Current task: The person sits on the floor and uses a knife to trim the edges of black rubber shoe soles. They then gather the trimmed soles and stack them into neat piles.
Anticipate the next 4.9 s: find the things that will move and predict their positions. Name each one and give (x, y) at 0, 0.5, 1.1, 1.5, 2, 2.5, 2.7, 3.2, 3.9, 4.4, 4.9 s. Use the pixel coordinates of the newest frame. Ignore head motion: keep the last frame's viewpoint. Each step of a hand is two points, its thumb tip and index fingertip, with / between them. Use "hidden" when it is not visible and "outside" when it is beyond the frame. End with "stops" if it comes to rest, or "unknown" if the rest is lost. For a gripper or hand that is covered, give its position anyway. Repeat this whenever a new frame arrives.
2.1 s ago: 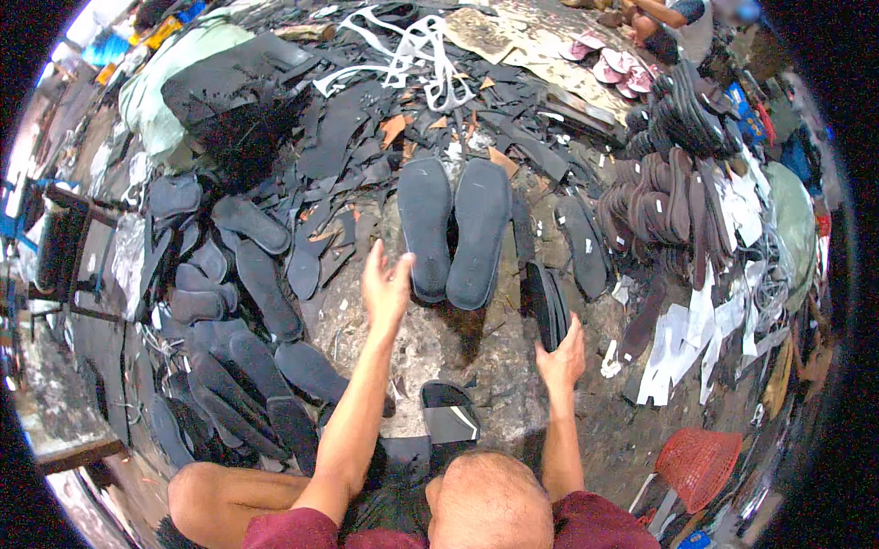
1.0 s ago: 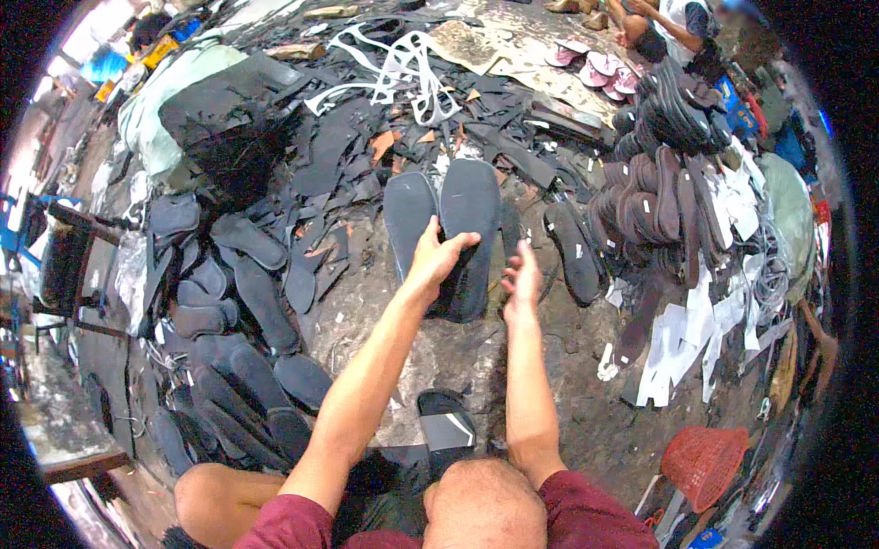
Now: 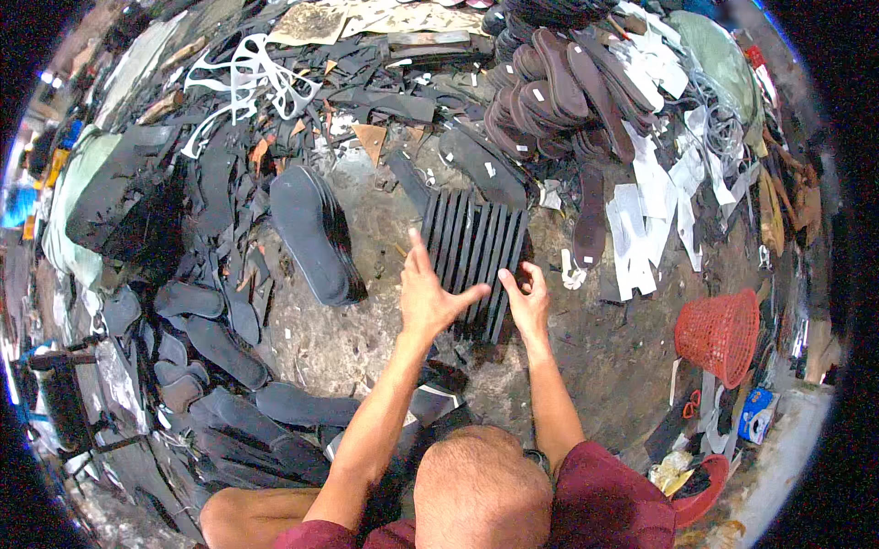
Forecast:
stack of black rubber soles: (471, 264) (480, 268) (468, 261) (525, 286) (520, 276) (509, 269) (439, 191) (362, 184) (360, 200) stops
stack of black rubber soles: (315, 235) (315, 235) (315, 235) (315, 235) (315, 235) (315, 235) (315, 235) (315, 235) (333, 231) (246, 295) (290, 332)
left hand: (483, 290)/(406, 232) (471, 292)/(404, 234) (454, 287)/(410, 236) (475, 316)/(438, 276) (505, 323)/(457, 267) (504, 318)/(481, 273) (464, 243)/(439, 197) (381, 198)/(349, 174) (327, 228)/(300, 235) (253, 327)/(248, 251) (283, 353)/(271, 298)
right hand: (503, 273)/(522, 265) (523, 271)/(512, 245) (460, 256)/(529, 230) (512, 328)/(562, 281) (532, 298)/(566, 272) (550, 280)/(543, 262) (483, 191)/(433, 198) (394, 176)/(401, 191) (385, 216)/(391, 177) (305, 363)/(253, 287) (333, 362)/(290, 307)

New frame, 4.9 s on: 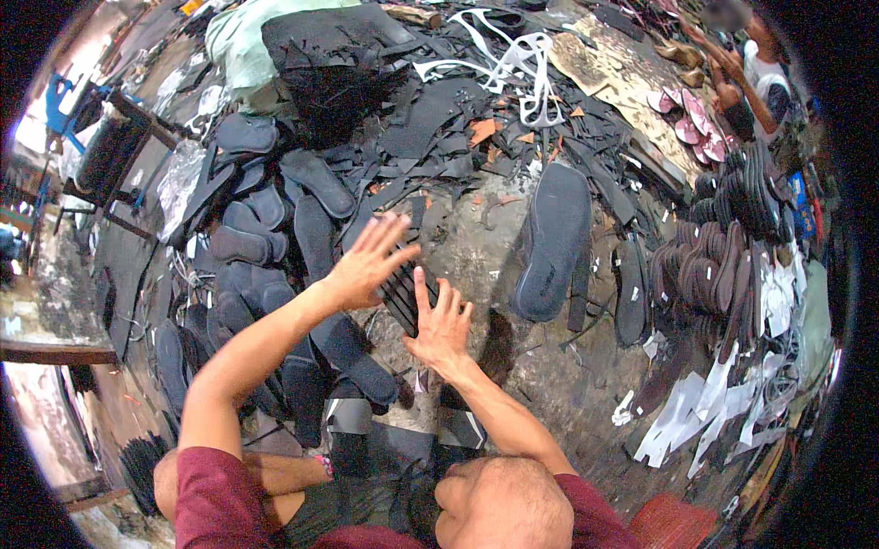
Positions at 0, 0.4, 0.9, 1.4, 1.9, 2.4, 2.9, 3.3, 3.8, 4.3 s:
stack of black rubber soles: (402, 285) (453, 246) (503, 233) stops
bunch of black rubber soles: hidden hidden hidden (250, 239) (260, 244) (247, 231) (298, 258) (280, 264) (314, 280) (296, 267)
left hand: (378, 295)/(417, 247) (454, 260)/(428, 225) (514, 243)/(505, 217) (506, 223)/(473, 192) (252, 219)/(233, 245) (264, 237)/(242, 254) (321, 268)/(316, 256) (284, 268)/(303, 255) (318, 287)/(333, 283) (314, 276)/(313, 265)
right hand: (412, 337)/(426, 268) (453, 281)/(472, 260) (588, 275)/(578, 261) (642, 276)/(642, 269) (347, 225)/(343, 201) (276, 224)/(279, 188) (362, 267)/(389, 221) (389, 270)/(417, 243) (369, 218)/(393, 196) (384, 193)/(383, 162)

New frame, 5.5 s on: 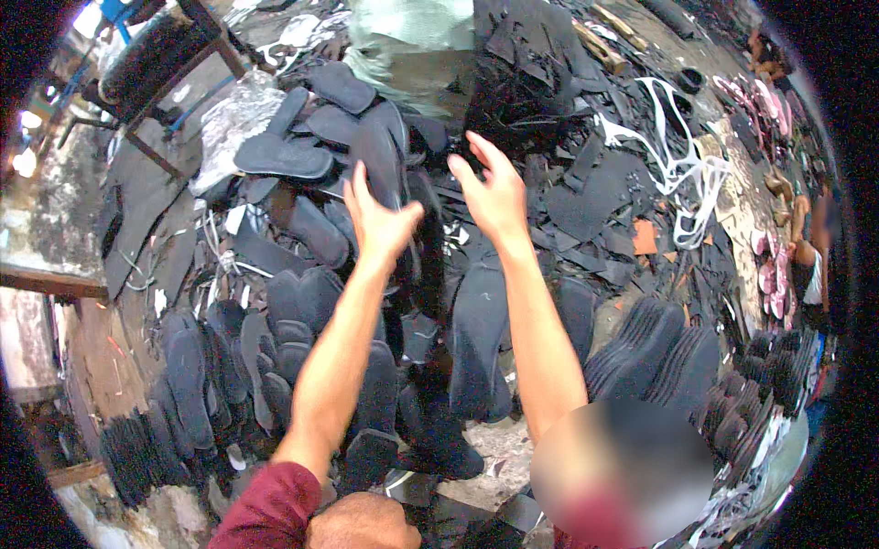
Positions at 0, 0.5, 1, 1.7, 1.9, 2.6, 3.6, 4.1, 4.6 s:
bunch of black rubber soles: (389, 185) (409, 328) (456, 337) (490, 336) (490, 353) (511, 387) (624, 490) stops
small pile of black soles: hidden hidden (554, 346) (554, 346) (554, 346) (554, 346) (554, 346) (554, 346) (551, 323)
bunch of black rubber soles: hidden hidden hidden hidden hidden hidden (394, 243) (364, 241) (446, 335)
left hand: (409, 206)/(352, 161) (449, 373)/(394, 332) (463, 331)/(447, 314) (469, 390)/(450, 314) (466, 429)/(446, 323) (490, 474)/(510, 357) (427, 273)/(390, 259) (403, 261)/(349, 246) (443, 376)/(413, 321)
right hand: (455, 160)/(472, 135) (380, 201)/(374, 159) (488, 358)/(542, 326) (452, 420)/(516, 326) (462, 437)/(531, 344) (470, 460)/(588, 387) (671, 504)/(684, 513) (438, 258)/(464, 239) (548, 340)/(588, 330)

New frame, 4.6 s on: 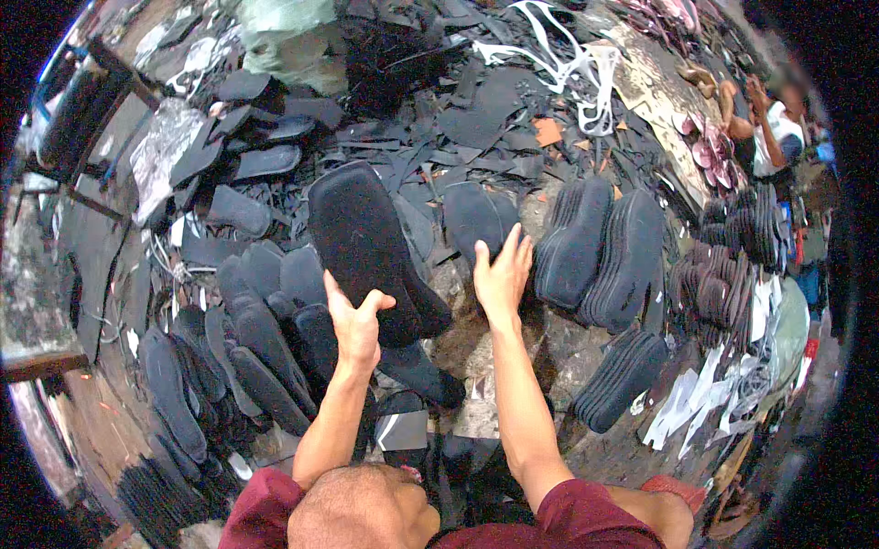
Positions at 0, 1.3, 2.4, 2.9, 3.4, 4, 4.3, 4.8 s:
bunch of black rubber soles: (619, 380) (619, 380) (624, 377) (653, 359) (470, 271) (478, 283) (478, 286) (576, 207)
small pile of black soles: (481, 231) (416, 236) (634, 420) stops
bunch of black rubber soles: (371, 254) (321, 242) (474, 264) (462, 306) (429, 263) (435, 265) (439, 234) (452, 248)
left hand: (380, 294)/(341, 254) (304, 252)/(327, 230) (447, 249)/(456, 232) (420, 269)/(456, 270) (446, 278)/(403, 227) (438, 282)/(403, 220) (437, 271)/(394, 210) (484, 226)/(466, 184)
right hand: (483, 246)/(519, 227) (419, 255)/(474, 213) (620, 380)/(631, 375) (579, 376)/(661, 361) (458, 258)/(514, 235) (459, 246)/(514, 201) (473, 211)/(528, 179) (563, 286)/(576, 264)

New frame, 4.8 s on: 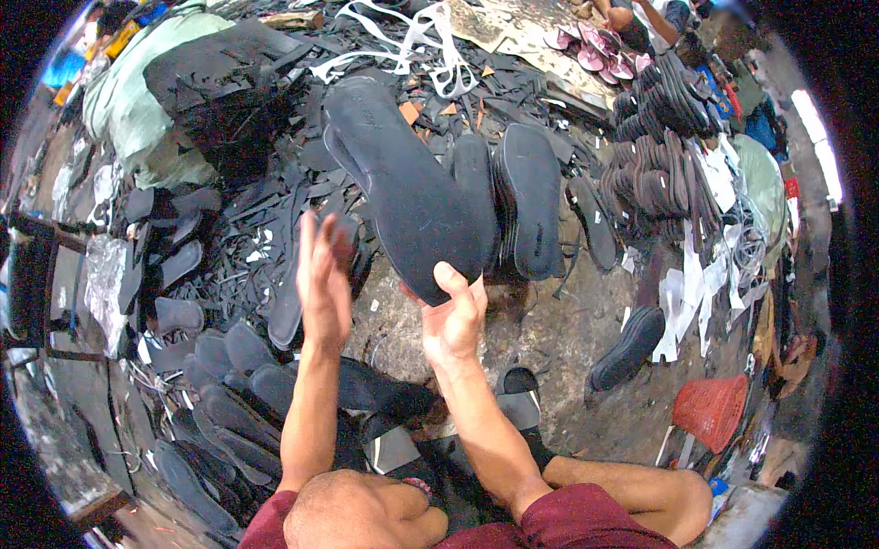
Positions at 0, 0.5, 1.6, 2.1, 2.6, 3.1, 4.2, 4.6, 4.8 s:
bunch of black rubber soles: (405, 185) (476, 194) stops
small pile of black soles: (626, 347) (626, 347) (626, 347) (626, 347) (626, 347) (626, 347) (622, 335) (607, 286) (643, 261)
bunch of black rubber soles: (291, 295) (291, 295) (313, 279) (365, 321) (357, 301) (372, 317) (514, 158) stops
left hand: (344, 245)/(325, 211) (467, 185)/(452, 174) (305, 283)/(293, 269) (339, 360)/(325, 284) (332, 327)/(300, 265) (319, 340)/(302, 291) (404, 289)/(389, 256) (480, 307)/(477, 278) (456, 320)/(451, 288)
right hand: (441, 264)/(458, 233) (523, 195)/(537, 173) (330, 237)/(378, 216) (393, 325)/(397, 261) (414, 322)/(417, 263) (427, 341)/(429, 290) (628, 339)/(626, 341) (583, 324)/(628, 319) (604, 295)/(654, 266)

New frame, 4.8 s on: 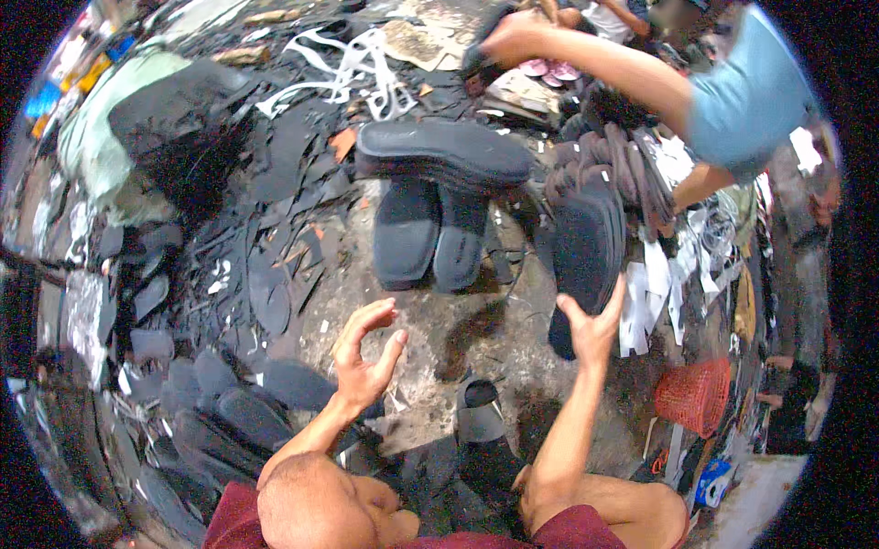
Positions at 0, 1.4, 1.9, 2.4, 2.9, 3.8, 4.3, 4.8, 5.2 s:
few black rubber soles: hidden (150, 332) (168, 334) (163, 324) (256, 377) (238, 435) (234, 437) (235, 426) (241, 417)
handful of black rubber soles: hidden (109, 250) (122, 272) (117, 297) (231, 298) (243, 353) (258, 358) (217, 344) (187, 394)
left hand: (401, 333)/(393, 303) (148, 308)/(137, 328) (122, 333)/(143, 358) (133, 314)/(135, 322) (229, 355)/(215, 347) (191, 428)/(193, 418) (188, 431)/(192, 422) (187, 426)/(191, 417) (203, 418)/(216, 389)
right hand: (556, 300)/(608, 266) (122, 241)/(120, 214) (145, 284)/(135, 253) (168, 310)/(136, 270) (294, 324)/(259, 289) (271, 369)/(258, 330) (270, 318)/(260, 284) (249, 376)/(235, 333) (225, 430)/(217, 382)

